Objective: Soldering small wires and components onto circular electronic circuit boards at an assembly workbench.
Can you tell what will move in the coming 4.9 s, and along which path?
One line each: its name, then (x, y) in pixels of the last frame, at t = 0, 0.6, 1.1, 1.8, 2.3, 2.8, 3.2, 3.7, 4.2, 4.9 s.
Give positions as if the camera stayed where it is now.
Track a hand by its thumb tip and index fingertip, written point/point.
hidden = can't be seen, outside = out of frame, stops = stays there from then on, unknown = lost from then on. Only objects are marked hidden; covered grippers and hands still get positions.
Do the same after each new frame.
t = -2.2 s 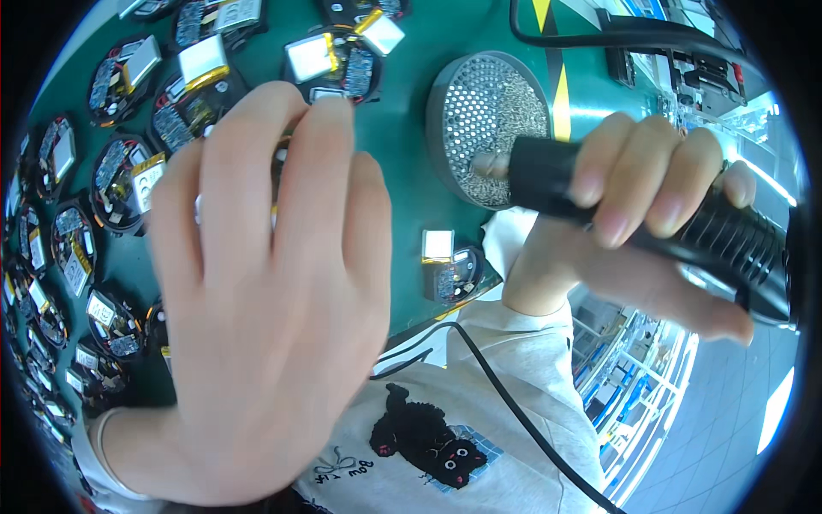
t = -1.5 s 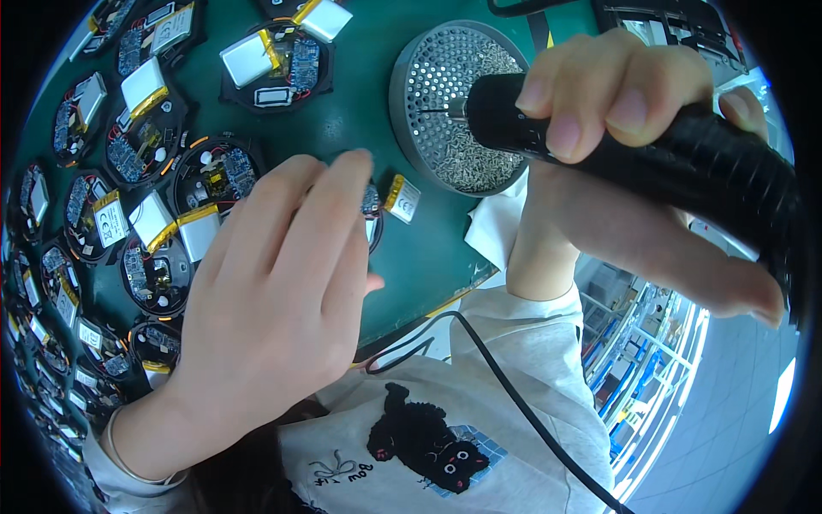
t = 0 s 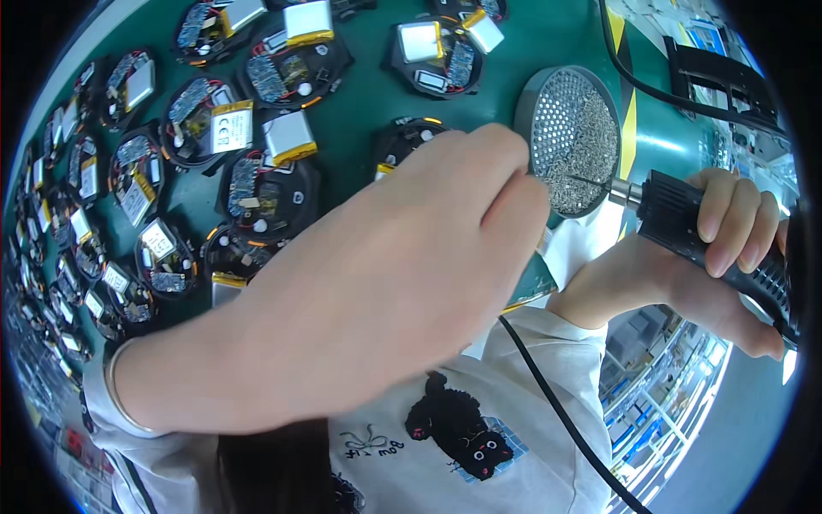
black electric screwdriver: (706, 234) (689, 273) (637, 285) (625, 270) (632, 280) (634, 282) (664, 191) (659, 186) (621, 280) (615, 288)
round black case with circuit board and battery: hidden (445, 251) (446, 209) (442, 203) (451, 203) (444, 203) (437, 207) (433, 205) (438, 206) (440, 206)
left hand: (456, 260)/(505, 224) (425, 293)/(426, 248) (408, 256)/(433, 202) (405, 252)/(432, 196) (409, 256)/(443, 197) (400, 253)/(438, 203) (400, 244)/(414, 207) (403, 245)/(424, 195) stops
right hand: (764, 376)/(782, 263) (726, 426)/(776, 280) (661, 455)/(751, 303) (641, 449)/(730, 291) (644, 477)/(740, 306) (652, 455)/(741, 294) (722, 394)/(768, 189) (710, 391)/(749, 183) (645, 469)/(738, 288) (618, 483)/(715, 306)

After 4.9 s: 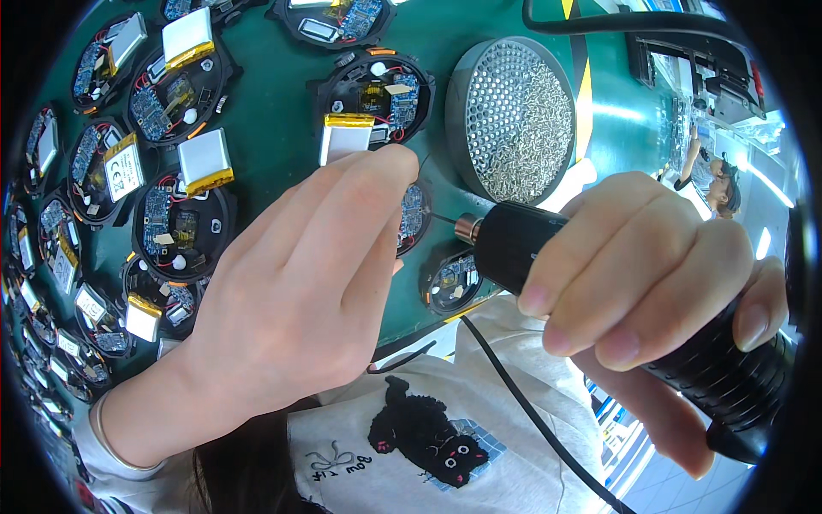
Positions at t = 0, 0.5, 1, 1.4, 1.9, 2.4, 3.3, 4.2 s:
black electric screwdriver: (629, 306) (623, 303) (621, 304) (611, 288) (644, 272) (636, 289) (639, 275) (692, 181)
round black case with circuit board and battery: (406, 216) (408, 215) (415, 214) (411, 206) (388, 203) (388, 203) (415, 207) (253, 293)
left hand: (372, 264)/(392, 207) (373, 261)/(391, 206) (381, 259)/(397, 204) (377, 257)/(405, 206) (393, 268)/(407, 245) (402, 277)/(393, 260) (379, 255)/(401, 164) (426, 307)/(459, 260)
right hand: (639, 492)/(751, 346) (632, 496)/(744, 351) (622, 508)/(750, 374) (656, 472)/(731, 337) (751, 385)/(764, 267) (740, 396)/(762, 281) unknown

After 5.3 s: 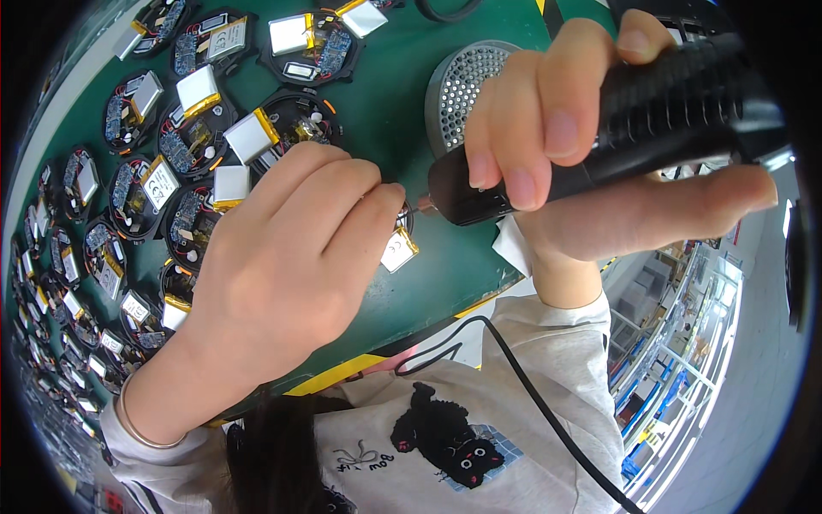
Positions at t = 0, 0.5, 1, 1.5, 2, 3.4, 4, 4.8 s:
black electric screwdriver: (604, 135) (601, 157) (593, 154) (638, 148) (624, 155) (592, 265) (633, 141) (614, 224)
round black case with circuit board and battery: (392, 221) (393, 214) (395, 222) (390, 222) (397, 212) (403, 202) (401, 194) (391, 196)
left hand: (366, 219)/(386, 191) (355, 263)/(382, 206) (357, 284)/(379, 223) (359, 284)/(372, 228) (372, 276)/(375, 214) (373, 271)/(394, 206) (371, 249)/(393, 207) (379, 253)/(390, 202)
right hand: (745, 258)/(664, 58) (729, 307)/(692, 73) (724, 312)/(678, 82) (748, 326)/(767, 143) (723, 344)/(743, 90) (643, 457)/(732, 267) (731, 328)/(741, 105) (710, 414)/(763, 174)

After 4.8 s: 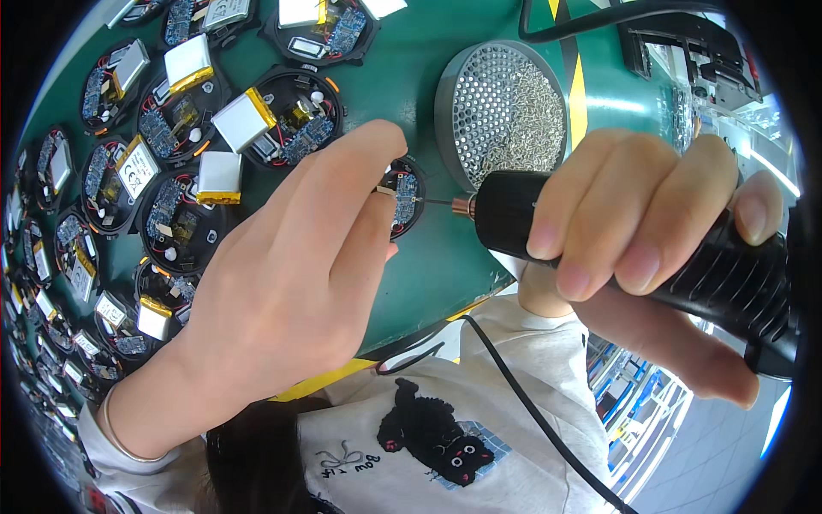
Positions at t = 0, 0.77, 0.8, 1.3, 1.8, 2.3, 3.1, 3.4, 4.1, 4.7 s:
black electric screwdriver: (629, 244) (610, 297) (599, 305) (654, 200) (649, 163) (651, 226) (598, 236) (621, 198) (639, 213) (623, 234)
round black case with circuit board and battery: (393, 197) (395, 196) (392, 194) (396, 193) (396, 201) (406, 199) (387, 195) (378, 172) (393, 147) (393, 147)
left hand: (372, 255)/(389, 202) (373, 254)/(390, 189) (374, 255)/(388, 187) (379, 242)/(402, 182) (373, 247)/(400, 195) (387, 251)/(403, 195) (370, 245)/(394, 189) (383, 231)/(399, 177) (386, 221)/(407, 196) (371, 231)/(381, 212)
right hand: (702, 423)/(783, 229) (630, 481)/(751, 349) (615, 487)/(734, 369) (733, 381)/(771, 223) (730, 345)/(763, 175) (729, 401)/(767, 240) (679, 441)/(778, 235) (714, 370)/(740, 200) (757, 329)/(742, 207) (741, 369)/(748, 238)

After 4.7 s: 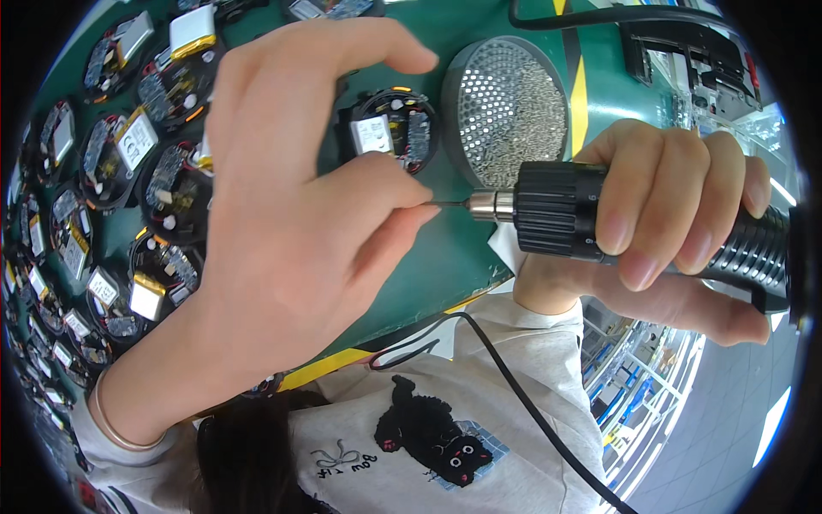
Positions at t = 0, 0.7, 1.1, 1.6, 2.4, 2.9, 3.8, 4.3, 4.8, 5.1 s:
black electric screwdriver: (636, 221) (647, 178) (662, 193) (635, 242) (614, 250) (604, 276) (639, 180) (612, 250) (602, 261) (587, 281)
round black case with circuit board and battery: hidden (230, 316) (346, 309) (382, 201) (389, 203) (392, 204) (386, 205) (387, 207) (388, 205) (394, 206)
left hand: (378, 210)/(392, 187) (353, 385)/(329, 363) (367, 339)/(334, 316) (353, 252)/(375, 199) (342, 264)/(379, 203) (343, 262)/(378, 206) (326, 258)/(382, 215) (332, 258)/(387, 221) (330, 256)/(382, 218) (342, 256)/(383, 221)
right hand: (751, 358)/(758, 222) (740, 312)/(746, 178) (736, 328)/(763, 199) (688, 410)/(759, 226) (683, 417)/(757, 226) (673, 453)/(766, 296) (715, 372)/(755, 162) (701, 423)/(749, 251) (687, 444)/(749, 265) (664, 469)/(723, 322)

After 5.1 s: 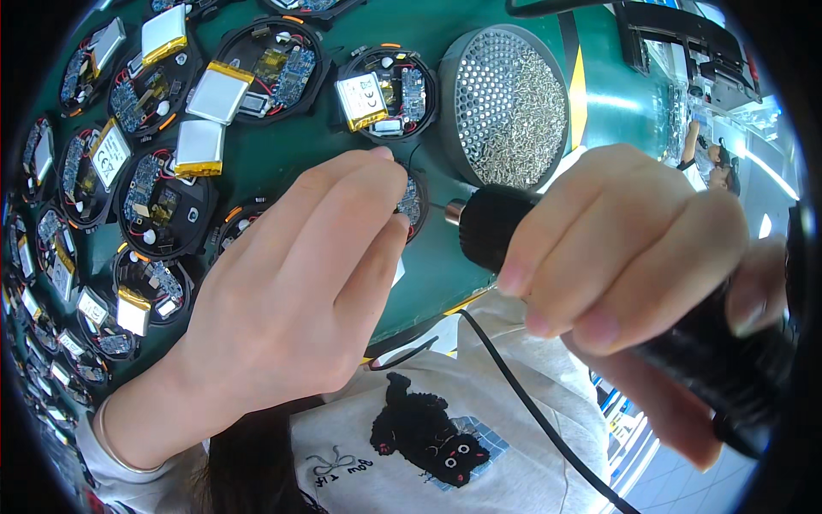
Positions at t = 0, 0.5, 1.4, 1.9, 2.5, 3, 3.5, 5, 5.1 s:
black electric screwdriver: (616, 285) (654, 235) (675, 185) hidden hidden (633, 207) (644, 222) (677, 208) (675, 212)
round black case with circuit board and battery: (402, 206) (402, 203) (422, 207) (435, 208) (428, 204) (392, 224) (392, 224) (354, 209) (362, 200)
left hand: (348, 261)/(392, 222) (349, 260)/(404, 226) (355, 259)/(418, 232) (371, 262)/(430, 228) (378, 259)/(422, 223) (361, 238)/(385, 215) (370, 244)/(387, 233) (331, 315)/(368, 249) (331, 304)/(373, 240)
right hand: (684, 464)/(760, 339) (726, 399)/(778, 241) unknown

